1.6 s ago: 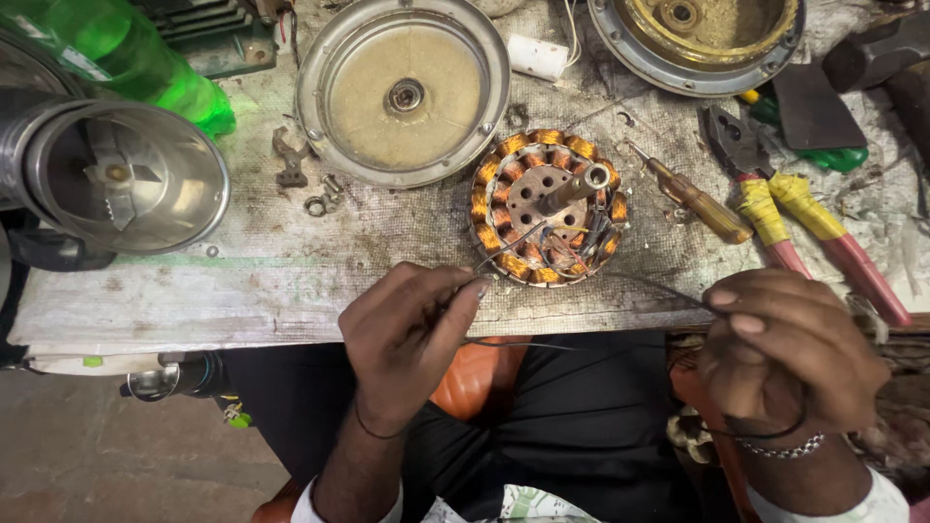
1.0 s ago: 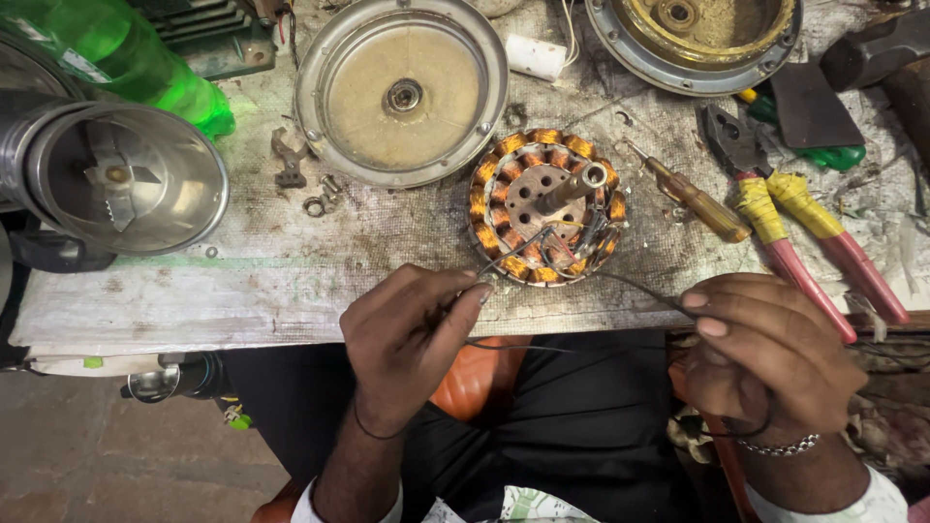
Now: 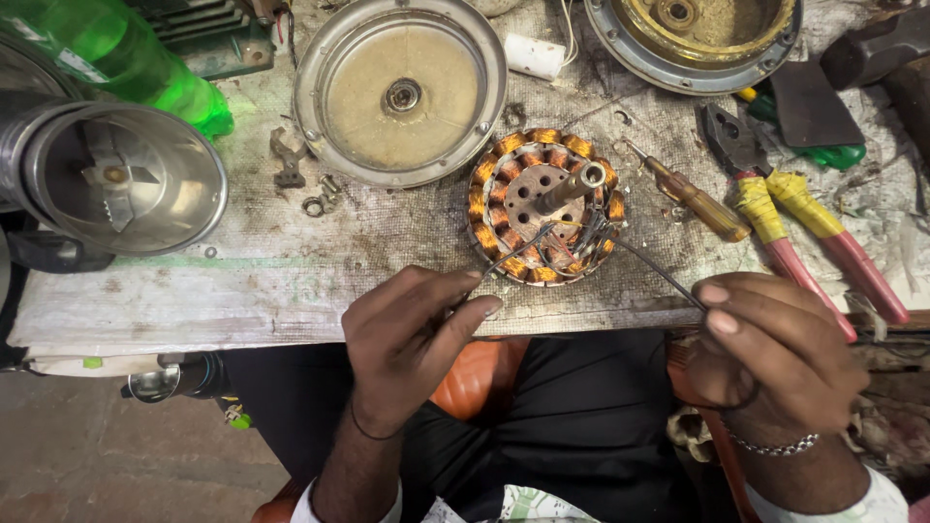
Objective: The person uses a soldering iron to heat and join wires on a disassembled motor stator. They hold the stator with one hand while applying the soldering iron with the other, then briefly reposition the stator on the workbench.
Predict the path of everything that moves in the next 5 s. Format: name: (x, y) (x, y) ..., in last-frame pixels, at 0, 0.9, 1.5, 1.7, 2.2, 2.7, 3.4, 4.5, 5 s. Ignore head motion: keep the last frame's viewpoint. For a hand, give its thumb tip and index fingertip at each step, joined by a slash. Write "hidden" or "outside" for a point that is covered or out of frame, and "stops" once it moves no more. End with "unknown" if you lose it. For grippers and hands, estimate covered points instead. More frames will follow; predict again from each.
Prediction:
black test lead wire: (696, 301) (678, 290) (675, 287) (676, 287) (678, 283) (678, 281) (680, 284) (697, 309) (691, 307)
right hand: (714, 319)/(719, 306) (691, 302)/(696, 292) (693, 294)/(695, 293) (700, 288)/(695, 291) (705, 283)/(695, 286) (694, 292)/(696, 286) (704, 286)/(698, 288) (729, 305)/(731, 323) (721, 302)/(716, 317)

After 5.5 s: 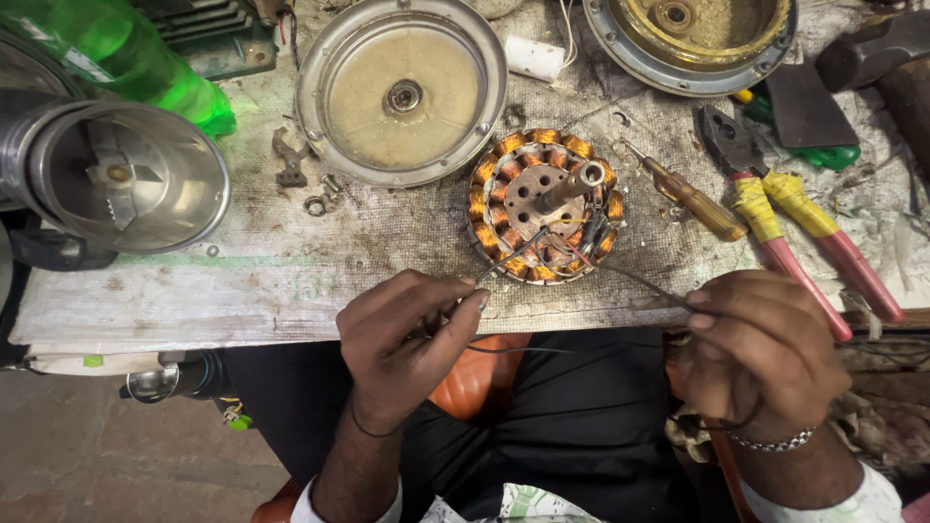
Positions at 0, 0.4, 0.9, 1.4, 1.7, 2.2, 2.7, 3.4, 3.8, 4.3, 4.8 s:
black test lead wire: (472, 285) (472, 285) (474, 285) (461, 292) (449, 292) (440, 288) (414, 277) (424, 275) stops
black test lead wire: (686, 304) (689, 312) (707, 292) (685, 304) (679, 313) (667, 308) (662, 293) (663, 293) (660, 292) (667, 305) (663, 293)
left hand: (479, 300)/(467, 285) (479, 300)/(466, 282) (481, 300)/(468, 283) (467, 300)/(453, 293) (455, 292)/(444, 290) (446, 292)/(435, 290) (417, 282)/(404, 286) (432, 284)/(417, 290) (439, 281)/(427, 281) (439, 281)/(435, 255) (437, 278)/(430, 261)
right hand: (716, 303)/(708, 317) (714, 318)/(715, 324) (749, 317)/(739, 305) (716, 319)/(713, 309) (710, 321)/(705, 316) (692, 315)/(689, 312) (677, 283)/(682, 288) (682, 285)/(685, 297) (682, 289)/(680, 296) (675, 297)/(690, 309) (684, 293)/(686, 294)

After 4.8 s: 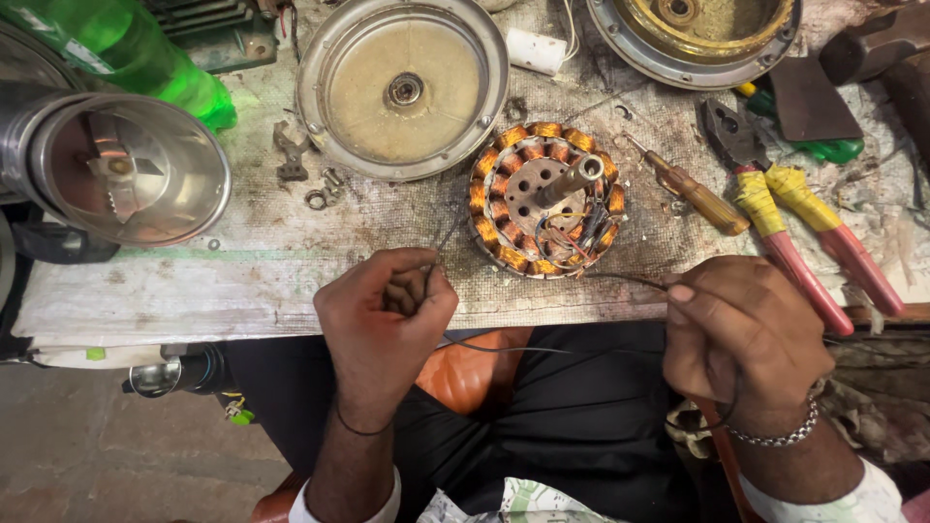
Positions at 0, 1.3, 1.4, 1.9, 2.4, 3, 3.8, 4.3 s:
black test lead wire: (664, 288) (709, 270) (722, 266) (659, 240) (648, 248) (657, 226) (669, 232) (662, 252)
right hand: (685, 288)/(687, 288) (745, 270)/(734, 273) (761, 266)/(751, 254) (683, 242)/(670, 244) (665, 243)/(662, 253) (648, 231)/(666, 222) (655, 237)/(683, 244) (653, 252)/(677, 255)

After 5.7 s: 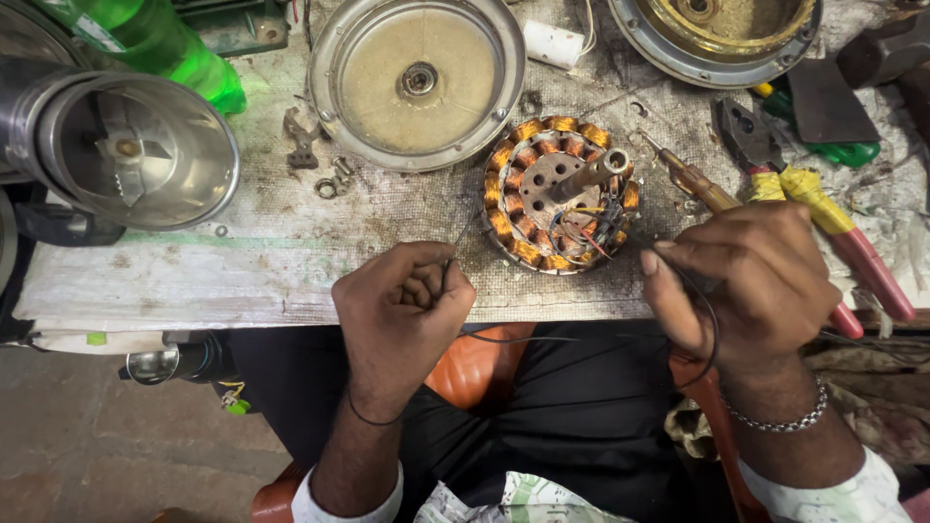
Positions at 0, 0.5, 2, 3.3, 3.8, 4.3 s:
black test lead wire: (663, 257) (668, 249) (687, 251) (722, 261) stops
right hand: (652, 249)/(675, 256) (659, 243)/(686, 255) (682, 249)/(704, 261) (717, 267)/(743, 270) stops

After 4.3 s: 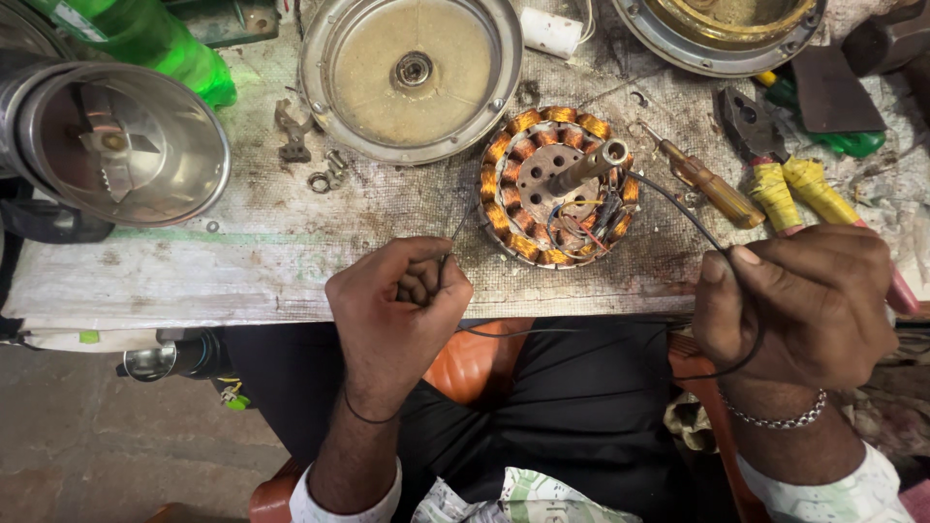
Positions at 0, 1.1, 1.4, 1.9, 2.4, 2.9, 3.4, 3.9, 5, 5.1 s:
black test lead wire: (724, 254) (709, 252) (706, 253) (700, 247) (702, 247) (708, 250) (725, 262) (694, 251) (711, 260) (711, 260)
right hand: (718, 255)/(743, 265) (703, 253)/(728, 261) (698, 254)/(726, 261) (696, 250)/(720, 258) (693, 249)/(720, 256) (699, 248)/(726, 255) (714, 263)/(742, 266) (688, 254)/(714, 265) (704, 265)/(728, 263) (703, 263)/(726, 265)

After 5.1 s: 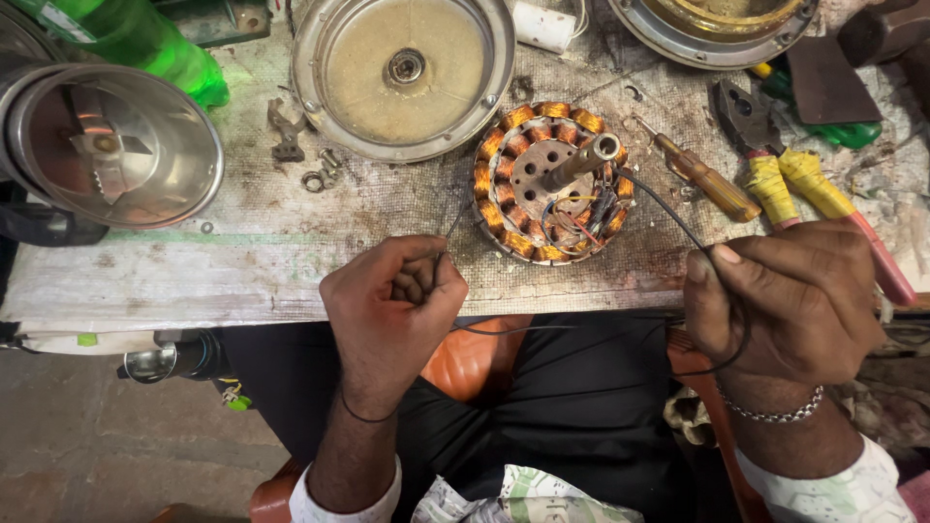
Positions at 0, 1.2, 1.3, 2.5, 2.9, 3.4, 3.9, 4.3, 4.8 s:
black test lead wire: (708, 254) (695, 246) (694, 246) (687, 248) (680, 243) (702, 252) (696, 251) (710, 259) (700, 257)
right hand: (700, 257)/(723, 259) (688, 252)/(716, 257) (688, 252)/(714, 258) (679, 251)/(709, 259) (676, 253)/(703, 257) (684, 248)/(712, 252) (686, 257)/(713, 258) (701, 266)/(724, 268) (688, 263)/(716, 266)

